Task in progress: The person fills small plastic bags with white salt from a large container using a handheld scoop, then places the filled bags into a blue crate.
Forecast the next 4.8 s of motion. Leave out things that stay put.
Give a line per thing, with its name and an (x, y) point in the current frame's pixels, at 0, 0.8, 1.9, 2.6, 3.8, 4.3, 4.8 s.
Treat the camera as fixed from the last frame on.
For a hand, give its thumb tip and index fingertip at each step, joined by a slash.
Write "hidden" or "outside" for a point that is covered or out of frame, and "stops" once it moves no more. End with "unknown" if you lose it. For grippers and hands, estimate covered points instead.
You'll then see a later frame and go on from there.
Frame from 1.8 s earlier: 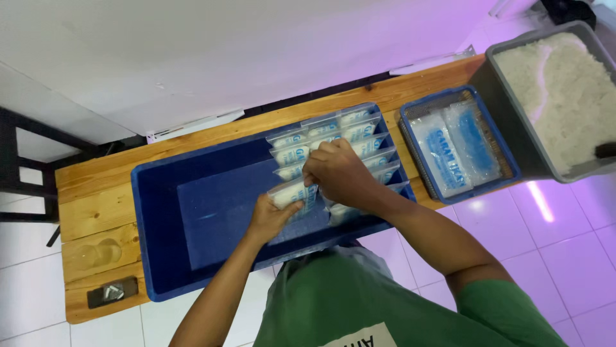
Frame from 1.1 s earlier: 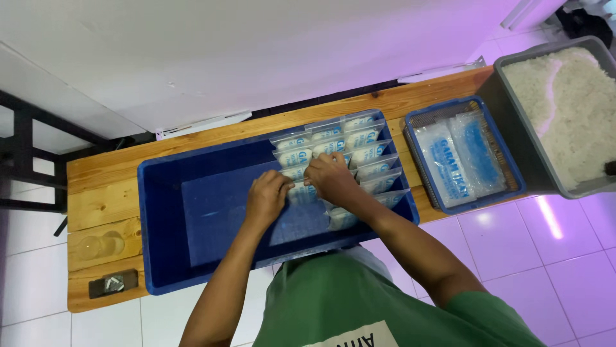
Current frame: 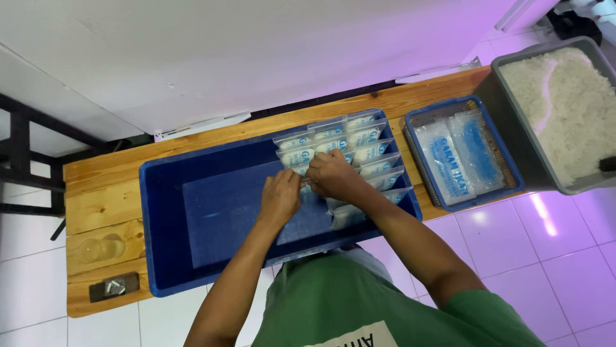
clear plastic bag with blue print: (446, 164) (446, 164) (446, 164) (438, 160) (450, 157) (498, 163) (569, 155)
left hand: (297, 187)/(299, 182) (295, 186)/(289, 187) (398, 206)/(395, 207) (454, 193)/(453, 188) (468, 174)/(436, 164) (534, 167)/(477, 136) (589, 178)/(556, 123)
right hand: (309, 180)/(313, 177) (322, 171)/(328, 171) (407, 178)/(409, 183) (445, 172)/(450, 162) (450, 166)/(449, 161) (493, 184)/(501, 189) (560, 167)/(555, 159)

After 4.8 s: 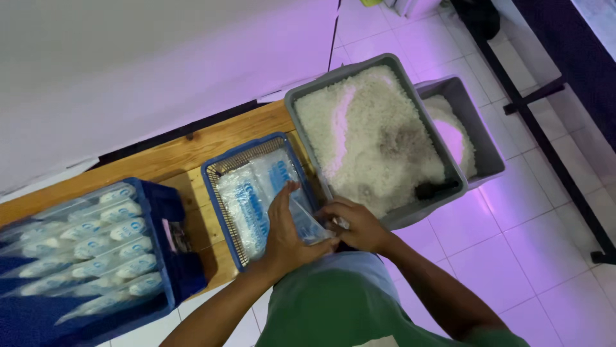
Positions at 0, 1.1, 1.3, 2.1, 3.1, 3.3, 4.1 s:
clear plastic bag with blue print: (306, 222) (392, 197) (390, 197) (377, 196) (393, 185) (371, 184) (350, 194)
small black scoop: (432, 190) (432, 190) (432, 190) (432, 190) (424, 193) (423, 194) (414, 189)
left hand: (338, 240)/(289, 187) (394, 198)/(362, 164) (390, 200)/(357, 163) (379, 202)/(349, 163) (391, 198)/(364, 162) (389, 196)/(346, 157) (375, 207)/(332, 171)
right hand: (324, 224)/(318, 215) (400, 193)/(399, 183) (398, 192)/(397, 183) (380, 190)/(381, 190) (422, 178)/(417, 173) (420, 182)/(422, 170) (423, 189)/(429, 185)

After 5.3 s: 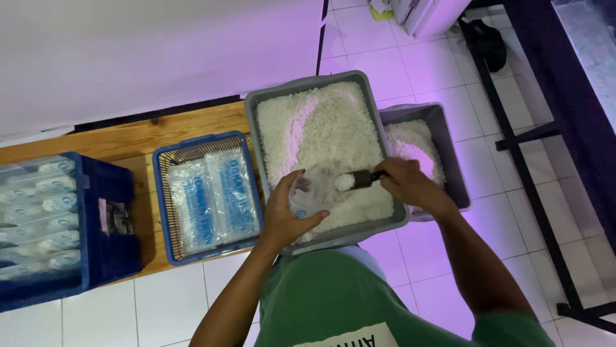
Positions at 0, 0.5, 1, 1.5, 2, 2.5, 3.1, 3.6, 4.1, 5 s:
clear plastic bag with blue print: (307, 195) (333, 189) (308, 191) (289, 195) (292, 206) (320, 198) (304, 205) (291, 219) (297, 219) (315, 208)
small black scoop: (358, 179) (349, 173) (354, 162) (322, 181) (329, 197) (361, 166) (331, 186) (351, 187) (320, 214) (329, 192)
left hand: (325, 213)/(300, 171) (347, 203)/(325, 161) (325, 202)/(297, 166) (311, 208)/(281, 169) (312, 220)/(284, 180) (332, 217)/(311, 174) (322, 214)/(293, 176) (311, 235)/(287, 192) (316, 232)/(290, 192) (333, 226)/(306, 184)
right hand: (381, 180)/(378, 173) (365, 175)/(371, 166) (388, 164)/(392, 155) (335, 175)/(335, 171) (342, 191)/(341, 186) (389, 158)/(391, 147) (360, 180)/(357, 171) (364, 184)/(367, 176) (325, 208)/(329, 206) (349, 191)/(346, 182)

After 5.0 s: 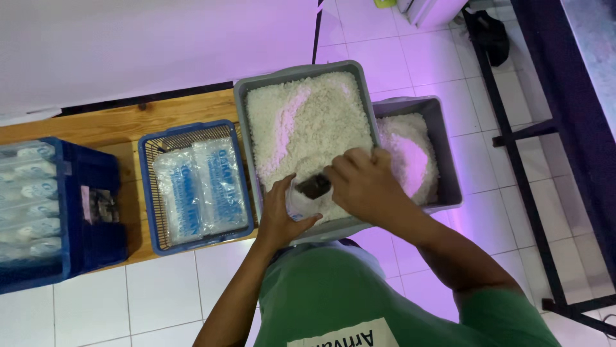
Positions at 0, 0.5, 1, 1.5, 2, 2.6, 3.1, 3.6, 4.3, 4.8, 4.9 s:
clear plastic bag with blue print: (302, 200) (291, 206) (285, 205) (296, 205) (300, 205) (296, 203) (291, 203) (298, 203) (297, 202) (291, 203) (292, 202)
small black scoop: (315, 185) (324, 174) (314, 195) (335, 186) (306, 194) (361, 170) (315, 209) (340, 182) (323, 178) (306, 182) (310, 193)
left hand: (320, 219)/(294, 175) (307, 217)/(281, 183) (305, 218)/(278, 182) (311, 221)/(285, 183) (317, 216)/(292, 177) (314, 221)/(287, 180) (311, 221)/(283, 179) (314, 221)/(289, 180) (314, 220)/(287, 181) (311, 220)/(284, 181) (309, 222)/(284, 180)
right hand: (336, 184)/(333, 175) (354, 169)/(347, 157) (322, 192)/(323, 183) (356, 178)/(351, 174) (322, 193)/(322, 190) (379, 171)/(378, 163) (325, 209)/(325, 200) (364, 177)/(360, 171) (354, 174)/(345, 160) (317, 181)/(317, 171) (315, 191)/(315, 185)

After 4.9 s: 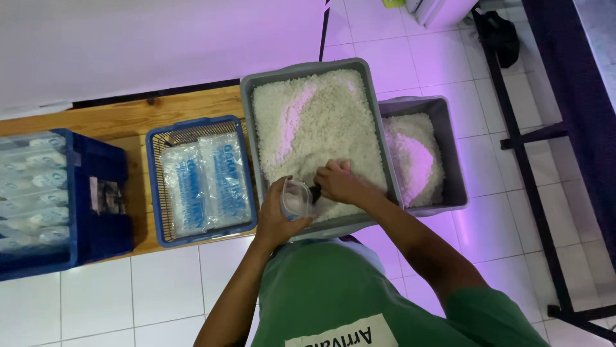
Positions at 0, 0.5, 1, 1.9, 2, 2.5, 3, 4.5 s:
small black scoop: (315, 192) (338, 183) (314, 187) (327, 186) (322, 202) (339, 186) (308, 192) (322, 198)
right hand: (319, 189)/(320, 183) (353, 178)/(352, 173) (334, 184)/(333, 178) (336, 185)/(338, 177) (332, 200)/(331, 193) (356, 179)/(353, 174) (328, 188)/(327, 184) (329, 194)/(328, 189)

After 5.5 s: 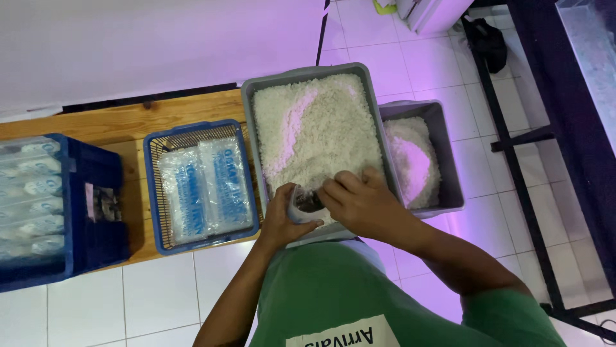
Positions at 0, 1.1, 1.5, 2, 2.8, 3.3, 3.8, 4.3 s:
small black scoop: (310, 200) (327, 205) (350, 176) (310, 200) (334, 213) (322, 188) (313, 196) (342, 187)
left hand: (318, 222)/(295, 183) (317, 221)/(294, 185) (317, 223)/(293, 186) (317, 223)/(292, 184) (314, 225)/(290, 188) (309, 226)/(285, 191) (306, 227)/(285, 191) (311, 224)/(287, 190)
right hand: (328, 197)/(323, 193) (335, 202)/(336, 196) (375, 172)/(371, 164) (330, 201)/(325, 193) (344, 211)/(351, 210) (336, 193)/(340, 187) (321, 193)/(321, 188) (361, 177)/(357, 175)

